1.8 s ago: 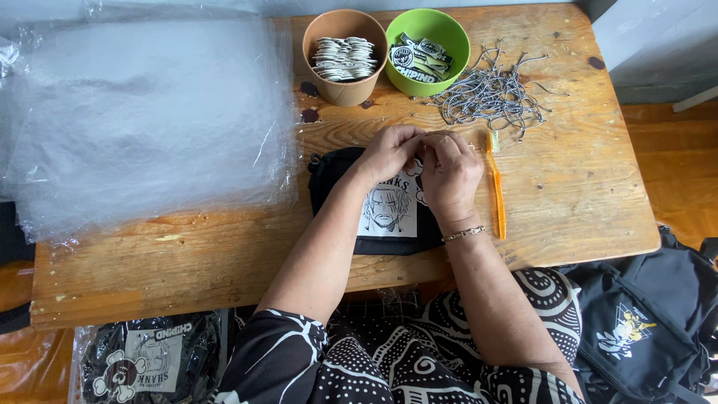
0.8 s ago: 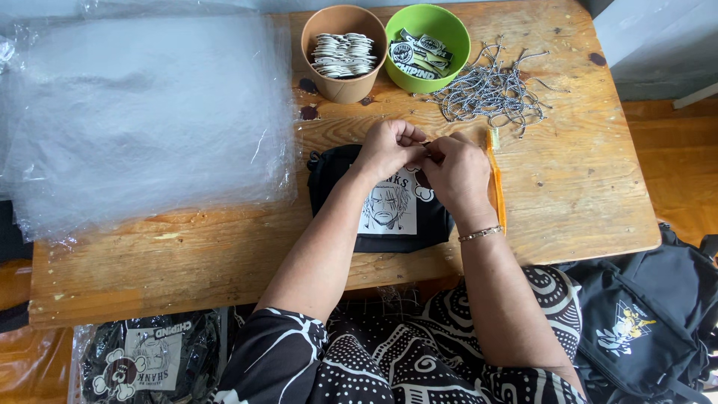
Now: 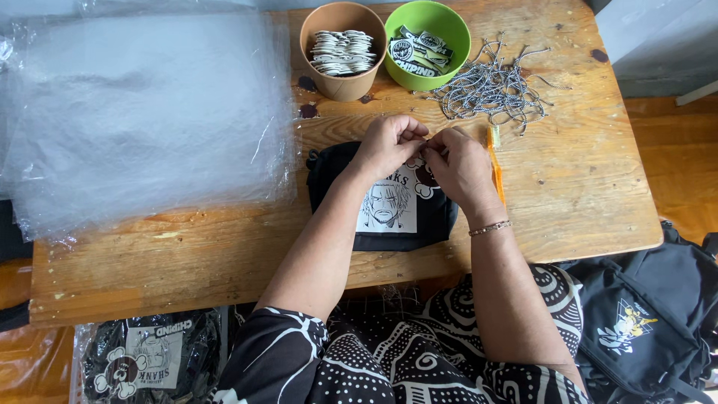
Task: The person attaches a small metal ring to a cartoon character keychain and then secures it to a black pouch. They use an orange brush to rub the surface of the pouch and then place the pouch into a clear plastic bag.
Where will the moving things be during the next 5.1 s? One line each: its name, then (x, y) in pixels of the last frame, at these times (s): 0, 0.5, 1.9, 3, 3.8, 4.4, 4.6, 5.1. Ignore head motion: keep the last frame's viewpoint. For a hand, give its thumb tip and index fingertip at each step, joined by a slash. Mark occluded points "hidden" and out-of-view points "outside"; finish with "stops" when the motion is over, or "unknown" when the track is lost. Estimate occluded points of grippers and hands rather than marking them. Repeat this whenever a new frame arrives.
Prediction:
left hand: (423, 144)/(428, 133) (421, 141)/(428, 133) (422, 148)/(425, 127) (420, 135)/(420, 104) (426, 151)/(438, 140) (425, 136)/(431, 143) stops
right hand: (427, 153)/(431, 150) (417, 159)/(427, 150) (416, 150)/(419, 156) (420, 144)/(417, 147) (428, 150)/(429, 142) (432, 137)/(431, 136) (432, 138)/(432, 137) (430, 172)/(431, 163)

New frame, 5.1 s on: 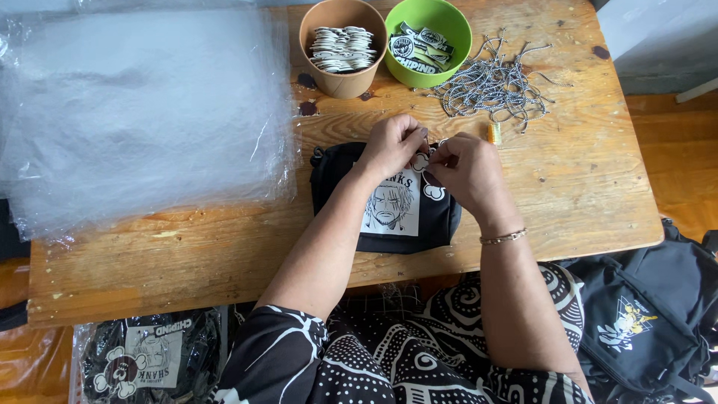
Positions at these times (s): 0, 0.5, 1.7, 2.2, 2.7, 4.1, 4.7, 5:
black pouch with white printed patch: (386, 199) (385, 197) (387, 195) (387, 198) (387, 198) (379, 179) (381, 170) (383, 169)
skull and crossbones keychain: (431, 174) (444, 169) (430, 143) stops
left hand: (425, 131)/(426, 137) (424, 138)/(426, 131) (426, 214)/(395, 169) (400, 196)/(395, 190) (409, 183)/(409, 183) (380, 175)/(366, 138) (383, 167)/(367, 132) (405, 158)/(397, 158)
right hand: (430, 170)/(431, 161) (438, 180)/(451, 142) (432, 188)/(460, 153) (435, 176)/(421, 173) (423, 170)/(423, 159) (443, 179)/(447, 135) (448, 176)/(446, 155) (400, 179)/(403, 148)

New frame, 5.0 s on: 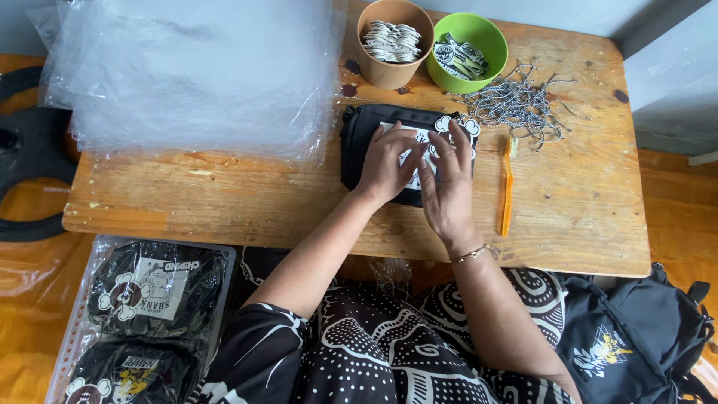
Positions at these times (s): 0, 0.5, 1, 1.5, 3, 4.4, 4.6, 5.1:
orange toothbrush: (508, 185) (508, 185) (508, 185) (508, 185) (504, 171) (406, 186) (436, 194) (432, 198)
left hand: (428, 150)/(420, 150) (416, 155)/(413, 154) (415, 155)/(407, 158) (403, 136)/(402, 110) (399, 140)/(401, 132) (390, 135)/(384, 106) stops
right hand: (423, 160)/(431, 132) (389, 175)/(404, 130) (395, 172)/(413, 133) (382, 199)/(408, 167) (502, 181)/(515, 184) (411, 188)/(409, 183) (443, 196)/(443, 192) (437, 199)/(436, 193)

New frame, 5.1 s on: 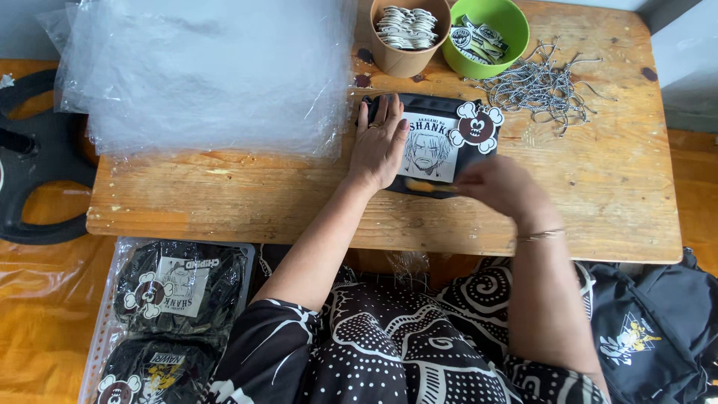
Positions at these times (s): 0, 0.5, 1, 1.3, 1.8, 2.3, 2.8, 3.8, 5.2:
orange toothbrush: (453, 189) (516, 195) (511, 189) (460, 138) (451, 130) (442, 123) (411, 135) hidden hidden
left hand: (409, 124)/(399, 94) (423, 149)/(419, 110) (416, 129)/(410, 115) (379, 123)/(383, 81) (418, 132)/(388, 86) (420, 133)/(394, 86) (419, 135)/(392, 87) (422, 131)/(406, 99) (421, 130)/(402, 94)
right hand: (457, 189)/(455, 183) (522, 199)/(528, 203) (516, 193)/(524, 193) (465, 156)/(462, 133) (411, 167)/(410, 162) (446, 143)/(440, 143) (421, 156)/(416, 155) (417, 187)/(407, 178) (415, 164)/(413, 155)

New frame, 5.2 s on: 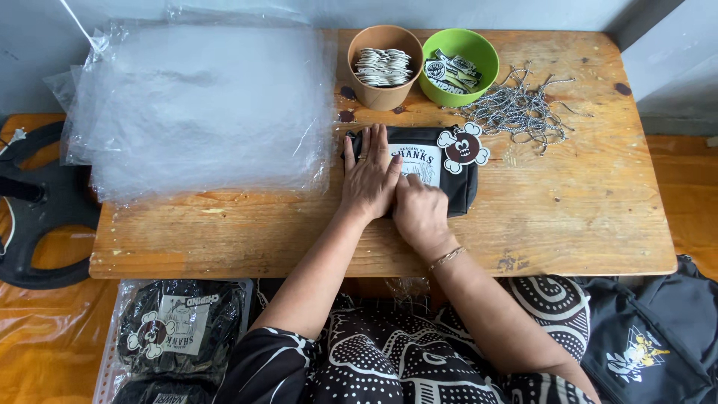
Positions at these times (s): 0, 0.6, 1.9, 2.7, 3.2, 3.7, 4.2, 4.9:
black pouch with white printed patch: (412, 172) (411, 172) (410, 169) (411, 169) (410, 169) (407, 167) (405, 161) (405, 158)
skull and crossbones keychain: (463, 148) (463, 148) (463, 148) (463, 148) (463, 148) (463, 148) (456, 135) (442, 118)
orange toothbrush: hidden (399, 161) hidden (409, 156) (411, 161) (477, 149) (488, 144) (462, 176)
left hand: (403, 159)/(383, 127) (393, 156)/(373, 120) (381, 156)/(365, 118) (404, 167)/(388, 136) (400, 167)/(384, 136) (447, 170)/(466, 137) (465, 169)/(449, 131) (431, 137)/(429, 127)
right hand: (401, 191)/(399, 182) (405, 176)/(402, 171) (402, 194)/(401, 193) (419, 173)/(416, 170) (417, 174)/(413, 169) (476, 159)/(481, 147) (489, 160)/(493, 146) (465, 186)/(466, 172)

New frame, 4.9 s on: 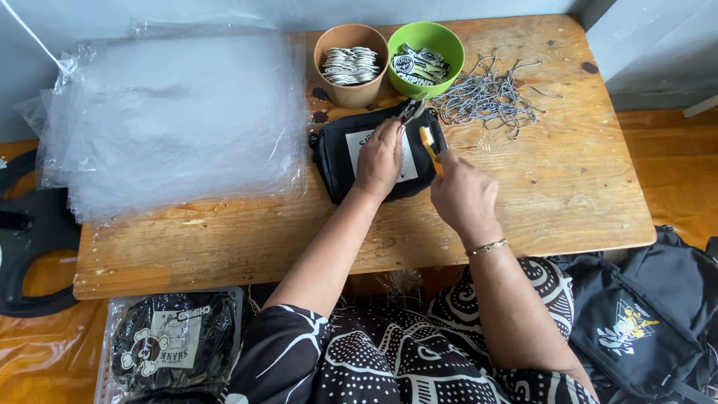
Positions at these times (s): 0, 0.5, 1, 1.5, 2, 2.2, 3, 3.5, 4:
skull and crossbones keychain: (412, 111) (417, 131) (415, 134) (418, 136) (416, 135) (416, 135) (416, 135) (418, 144) (419, 142)
orange toothbrush: (438, 166) (440, 172) (447, 184) (422, 196) (410, 148) (387, 172) (425, 201) (457, 159) (450, 161)
left hand: (403, 130)/(401, 121) (404, 145)/(407, 122) (402, 151)/(404, 128) (400, 148)/(408, 128) (374, 136)/(353, 109) (370, 135)/(349, 106) (386, 140)/(379, 121) (403, 156)/(403, 150) (405, 155)/(403, 142)
right hand: (441, 176)/(441, 163) (449, 188)/(442, 183) (458, 188)/(452, 180) (422, 205)/(412, 192) (417, 166)/(415, 151) (388, 182)/(384, 171) (442, 208)/(430, 194) (463, 170)/(458, 153) (455, 173)/(451, 157)

